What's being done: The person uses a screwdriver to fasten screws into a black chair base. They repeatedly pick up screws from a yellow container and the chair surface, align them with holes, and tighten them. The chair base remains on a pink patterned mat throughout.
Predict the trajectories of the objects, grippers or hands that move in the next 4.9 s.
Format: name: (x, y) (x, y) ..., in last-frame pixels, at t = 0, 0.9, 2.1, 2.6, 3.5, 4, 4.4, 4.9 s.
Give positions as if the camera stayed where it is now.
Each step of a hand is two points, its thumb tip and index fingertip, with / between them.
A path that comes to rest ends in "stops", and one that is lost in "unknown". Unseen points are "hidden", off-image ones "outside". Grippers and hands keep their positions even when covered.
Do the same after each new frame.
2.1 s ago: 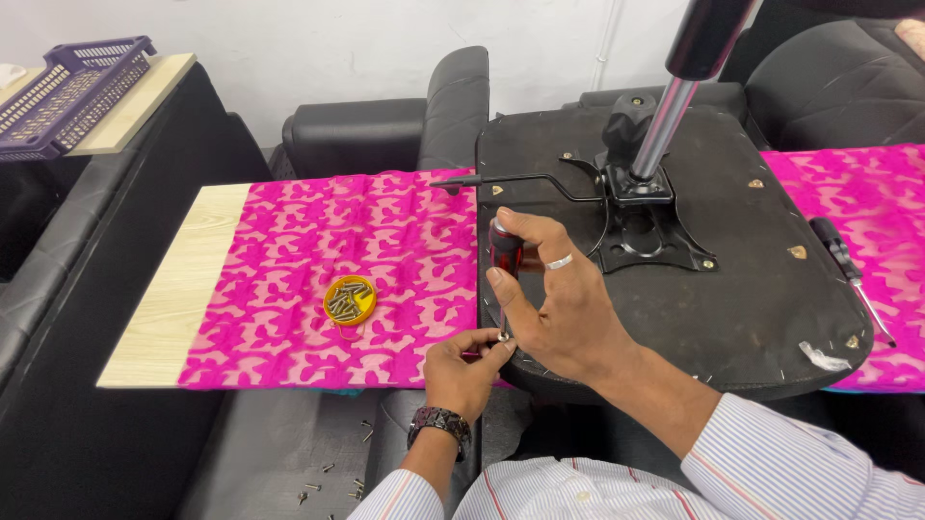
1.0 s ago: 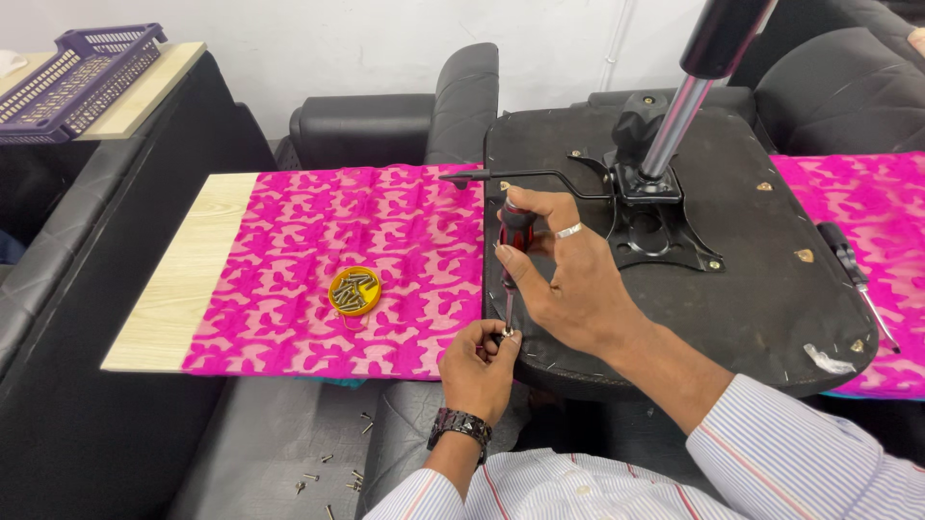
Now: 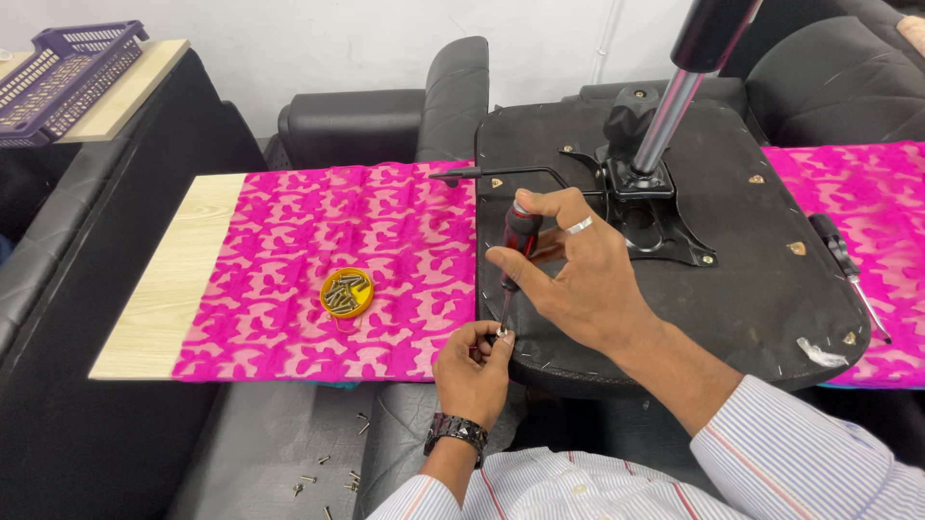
red and black screwdriver: (516, 254) (516, 254) (529, 260) (527, 260) (529, 255) (508, 271) (500, 255) (491, 256)
left hand: (509, 338)/(501, 334) (518, 346)/(493, 325) (517, 335)/(498, 328) (515, 332)/(499, 327) (517, 326)/(501, 321) (509, 341)/(494, 335) (500, 322)/(484, 317) (505, 338)/(489, 332)
right hand: (498, 255)/(522, 203) (507, 255)/(525, 196) (509, 263)/(543, 210) (520, 258)/(543, 206) (518, 252)/(544, 203) (492, 273)/(513, 223) (491, 259)/(509, 203) (476, 258)/(493, 207)

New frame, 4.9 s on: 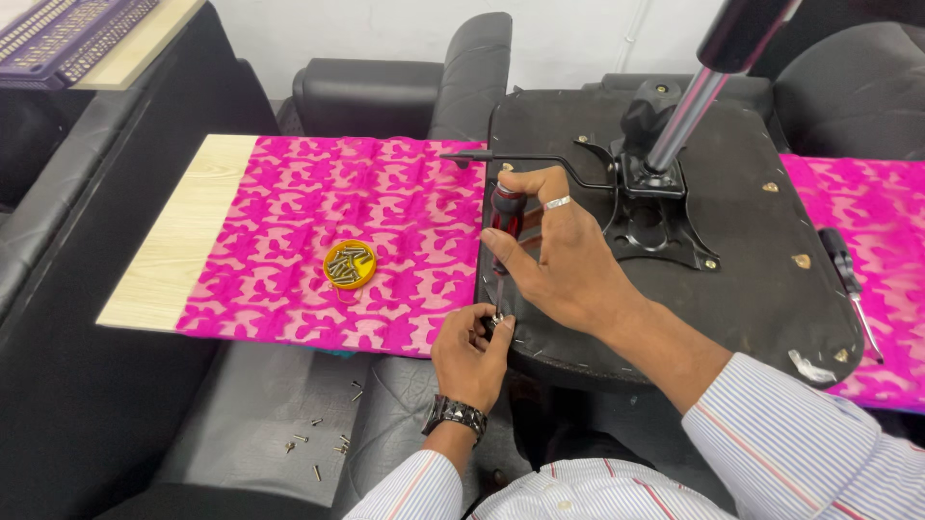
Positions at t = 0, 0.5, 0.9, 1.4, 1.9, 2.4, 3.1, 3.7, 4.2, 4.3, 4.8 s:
red and black screwdriver: (504, 237) (509, 233) (503, 238) (509, 245) (514, 245) (514, 242) (516, 240) (514, 241) (515, 246) stops
right hand: (489, 238)/(511, 188) (503, 252)/(505, 186) (497, 250)/(498, 191) (497, 252)/(510, 198) (493, 257)/(515, 208) (499, 250)/(522, 202) (510, 249)/(522, 188) (504, 249)/(520, 196) (503, 254)/(521, 204) stops

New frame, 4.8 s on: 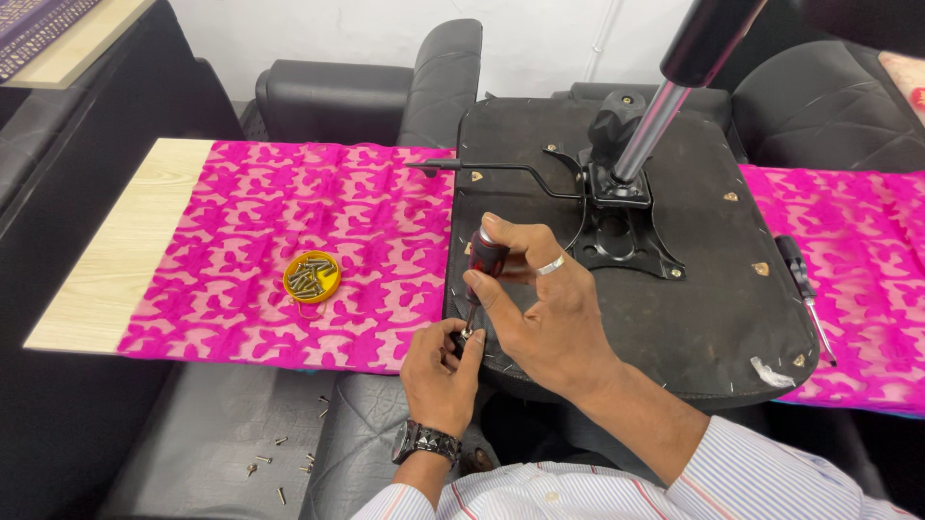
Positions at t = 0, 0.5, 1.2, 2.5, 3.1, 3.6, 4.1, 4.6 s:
right hand: (471, 277)/(485, 224) (492, 276)/(508, 217) (472, 279)/(492, 228) (464, 276)/(500, 232) (464, 262)/(485, 214) (471, 267)/(490, 220) (476, 267)/(503, 219) (460, 275)/(481, 223)

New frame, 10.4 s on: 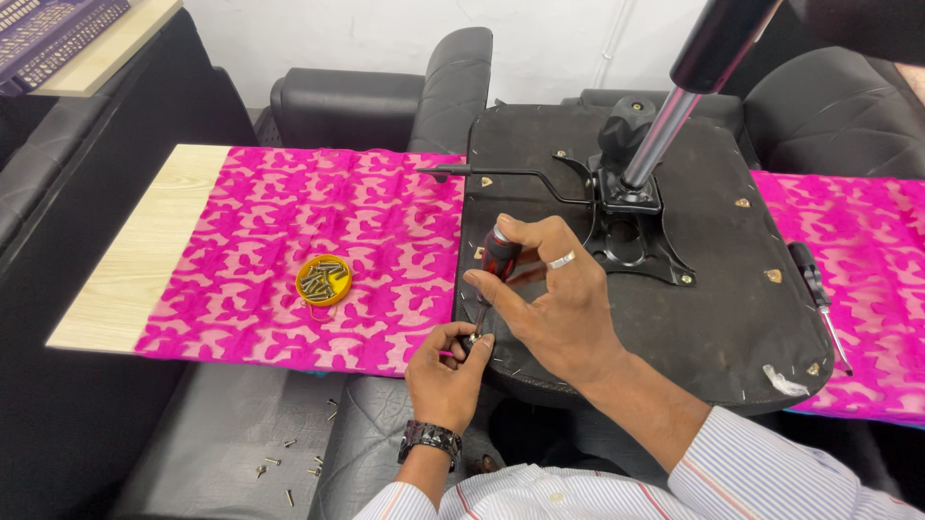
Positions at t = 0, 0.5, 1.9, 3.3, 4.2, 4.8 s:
red and black screwdriver: (496, 269) (495, 263) (490, 271) (500, 264) (491, 264) (475, 268)
right hand: (477, 278)/(500, 230) (488, 267)/(505, 214) (473, 275)/(489, 229) (489, 264)/(513, 216) (485, 267)/(502, 211) (461, 268)/(478, 224)

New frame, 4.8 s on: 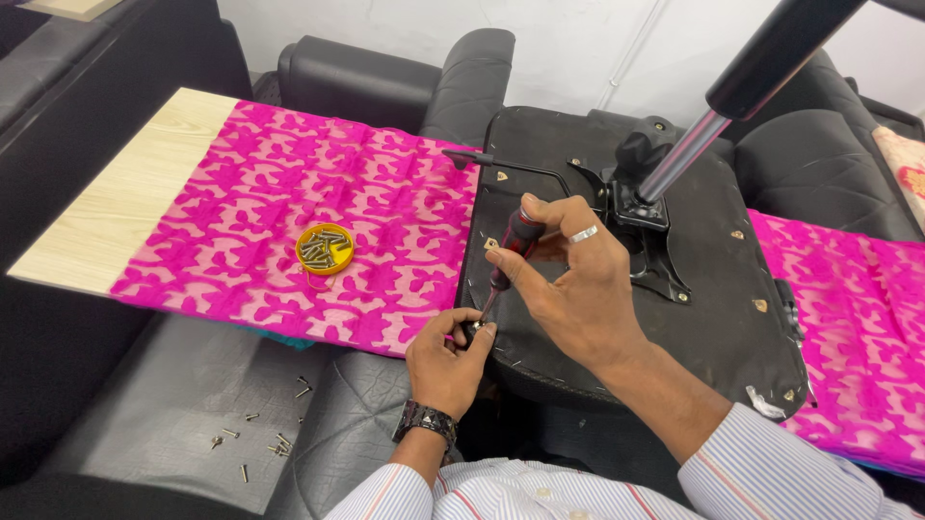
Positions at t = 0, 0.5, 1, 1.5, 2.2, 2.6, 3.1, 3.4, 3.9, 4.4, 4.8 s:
right hand: (497, 252)/(523, 209) (501, 258)/(528, 213) (502, 254)/(531, 213) (505, 257)/(536, 212) (511, 258)/(543, 209) (506, 261)/(532, 207) (507, 257)/(530, 210) (519, 256)/(544, 203) (519, 260)/(550, 205) (504, 261)/(538, 217) (505, 260)/(540, 215)

